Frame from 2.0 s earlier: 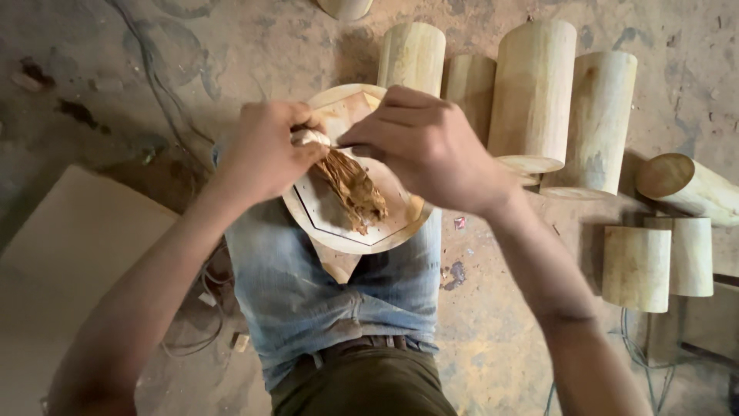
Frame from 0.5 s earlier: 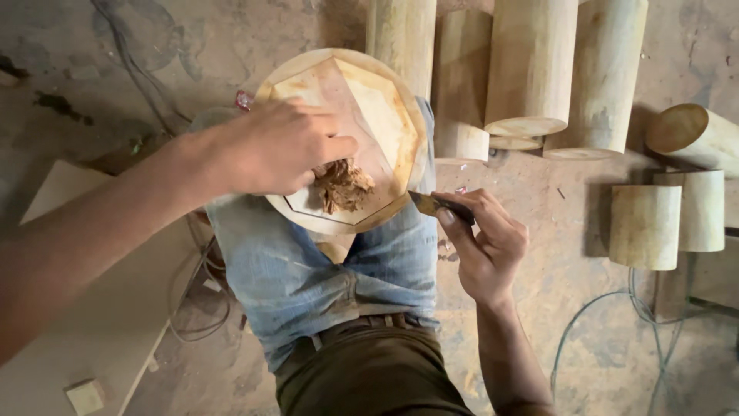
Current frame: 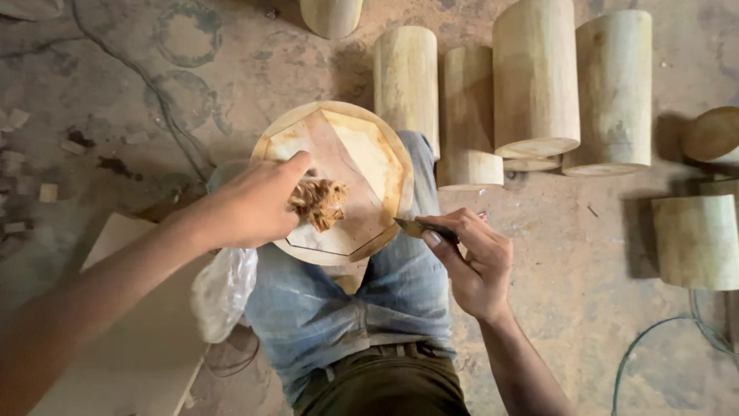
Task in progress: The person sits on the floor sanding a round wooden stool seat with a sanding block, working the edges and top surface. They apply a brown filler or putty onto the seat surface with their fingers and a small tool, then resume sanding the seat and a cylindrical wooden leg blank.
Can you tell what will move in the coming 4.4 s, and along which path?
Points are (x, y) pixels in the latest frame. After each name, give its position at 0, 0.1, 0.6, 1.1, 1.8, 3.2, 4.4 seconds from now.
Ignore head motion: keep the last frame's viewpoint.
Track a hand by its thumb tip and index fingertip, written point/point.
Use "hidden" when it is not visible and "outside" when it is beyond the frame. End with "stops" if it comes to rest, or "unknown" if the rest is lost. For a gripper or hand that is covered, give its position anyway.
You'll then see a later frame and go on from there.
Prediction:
small dark putty scraper: (425, 229) (426, 230) (428, 231) (420, 239) (331, 218) (329, 239) (379, 235)
left hand: (285, 208)/(302, 171) (280, 217)/(302, 172) (280, 207)/(294, 182) (280, 208)/(279, 191) (295, 207)/(295, 184) (314, 183)/(307, 185) (281, 178)/(284, 164)
right hand: (429, 234)/(426, 219) (429, 235)/(425, 220) (430, 236)/(428, 222) (423, 243)/(419, 229) (353, 239)/(336, 207) (351, 245)/(334, 233) (389, 249)/(385, 241)

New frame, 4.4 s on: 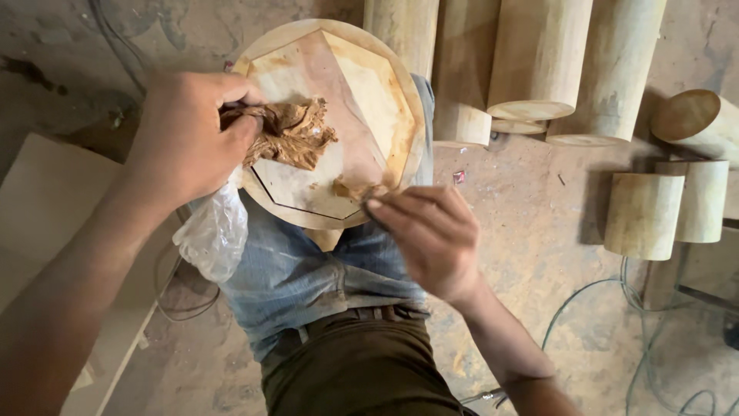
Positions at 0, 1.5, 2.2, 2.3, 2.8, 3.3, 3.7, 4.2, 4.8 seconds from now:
clear plastic bag of brown putty: (254, 162) (253, 160) (259, 161) (258, 159) (275, 159) (287, 147) (281, 155) (275, 179) (289, 192)
small dark putty scraper: (369, 196) (405, 203) (369, 172) (336, 191) (400, 191) (415, 191) (421, 193) (424, 182) (425, 189)
left hand: (256, 117)/(261, 99) (254, 115)/(255, 99) (260, 118)/(265, 101) (260, 117)/(266, 94) (263, 160)/(273, 119) (274, 166)/(284, 110) (278, 146)/(276, 126) (261, 170)/(286, 139) (267, 186)/(284, 175)
right hand: (379, 212)/(376, 203) (409, 216)/(408, 209) (373, 178)/(362, 173) (354, 194)/(341, 190) (403, 200)/(400, 184) (416, 196)/(420, 182) (417, 197)/(422, 182) (421, 188)/(427, 172) (423, 195)/(428, 181)

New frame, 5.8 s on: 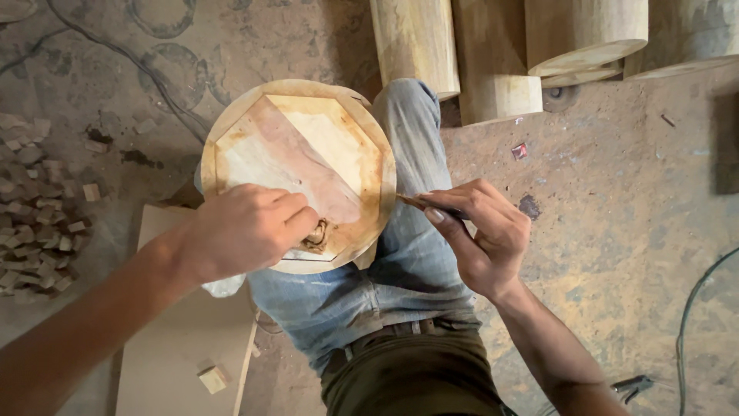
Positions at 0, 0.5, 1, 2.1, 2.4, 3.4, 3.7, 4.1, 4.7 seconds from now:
clear plastic bag of brown putty: (303, 238) (271, 222) (283, 223) (278, 232) (276, 231) (271, 228) (271, 222) (238, 203) (232, 292)
small dark putty scraper: (428, 206) (425, 206) (424, 204) (425, 208) (421, 208) (328, 192) (339, 185) (383, 190) (386, 141)
left hand: (285, 224)/(292, 221) (264, 226)/(301, 171) (284, 216)/(297, 162) (272, 211)/(275, 199) (279, 214)/(276, 198) (284, 177)/(290, 145) (280, 170)/(292, 140) (237, 157)/(240, 133) (214, 262)/(210, 264)
right hand: (430, 209)/(429, 195) (427, 211)/(425, 194) (427, 208)/(424, 193) (429, 214)/(425, 199) (425, 212)/(422, 198) (349, 207)/(329, 187) (366, 175)/(339, 178) (387, 181)/(371, 179) (396, 148)/(389, 129)

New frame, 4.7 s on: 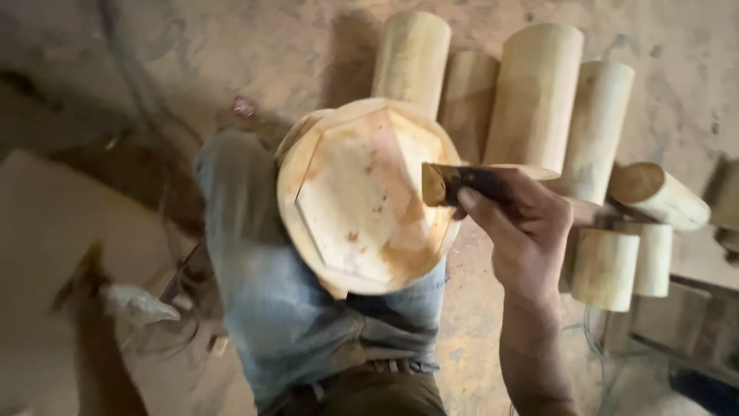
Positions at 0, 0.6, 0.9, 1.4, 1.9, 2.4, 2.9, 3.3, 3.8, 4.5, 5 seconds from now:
small dark putty scraper: (456, 185) (462, 217) (413, 218) (344, 223) (360, 204) (357, 289) (377, 260) (368, 274) (335, 269) (437, 289) (404, 253)
left hand: (97, 253)/(88, 253) (65, 247)/(76, 260) (100, 229)/(130, 252) (267, 90)/(277, 96) (268, 80)/(278, 109) (270, 75)/(276, 101) (274, 73)/(279, 103) (293, 82)/(277, 116) (269, 66)/(272, 96) unknown
right hand: (465, 194)/(461, 176) (477, 225)/(472, 210) (431, 225)/(418, 207) (356, 248)/(342, 234) (385, 220)/(371, 211) (380, 282)/(362, 282) (398, 255)/(379, 251) (377, 275)/(365, 270) (363, 254)/(343, 254) (462, 274)/(433, 277) (404, 259)/(397, 241)

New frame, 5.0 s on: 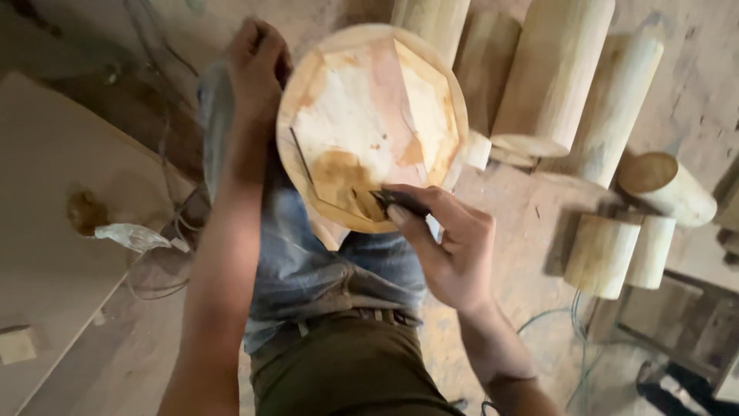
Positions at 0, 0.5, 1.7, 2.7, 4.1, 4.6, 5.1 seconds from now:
small dark putty scraper: (395, 201) (317, 180) (355, 127) (336, 227) (374, 202) (370, 235) (417, 211)
left hand: (279, 10)/(280, 38) (306, 39)/(303, 54) (305, 39)/(300, 52) (302, 34)/(298, 49) (285, 16)/(289, 39) (297, 22)/(296, 41) (298, 20)/(296, 39)
right hand: (395, 208)/(389, 189) (314, 192)/(306, 176) (359, 135)/(355, 130) (341, 236)/(332, 227) (396, 209)/(385, 201) (381, 251)/(391, 240) (423, 211)/(424, 209)

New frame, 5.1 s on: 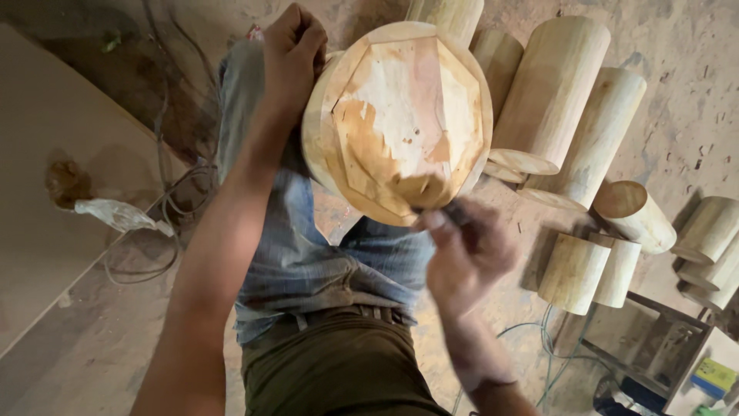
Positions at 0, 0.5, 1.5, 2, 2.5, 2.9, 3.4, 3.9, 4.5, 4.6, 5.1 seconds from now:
small dark putty scraper: (433, 209) (385, 125) (351, 146) (374, 184) (361, 131) (365, 114) (391, 70) (341, 165) (379, 131) (379, 160) (405, 157)
left hand: (328, 9)/(323, 28) (335, 34)/(330, 49) (337, 50)/(332, 61) (332, 44)/(328, 56) (331, 47)/(327, 59) (328, 48)/(326, 60) (330, 48)/(325, 60) (333, 49)/(329, 60) (326, 39)/(323, 50) (324, 37)/(322, 50) (321, 26)/(316, 39)
right hand: (439, 210)/(441, 208) (393, 133)/(394, 114) (370, 152)/(359, 141) (392, 186)/(377, 182) (395, 147)/(368, 135) (394, 127)/(373, 114) (396, 82)/(391, 71) (353, 163)/(348, 155) (398, 136)/(389, 127) (386, 154)/(381, 152) (409, 164)/(404, 155)

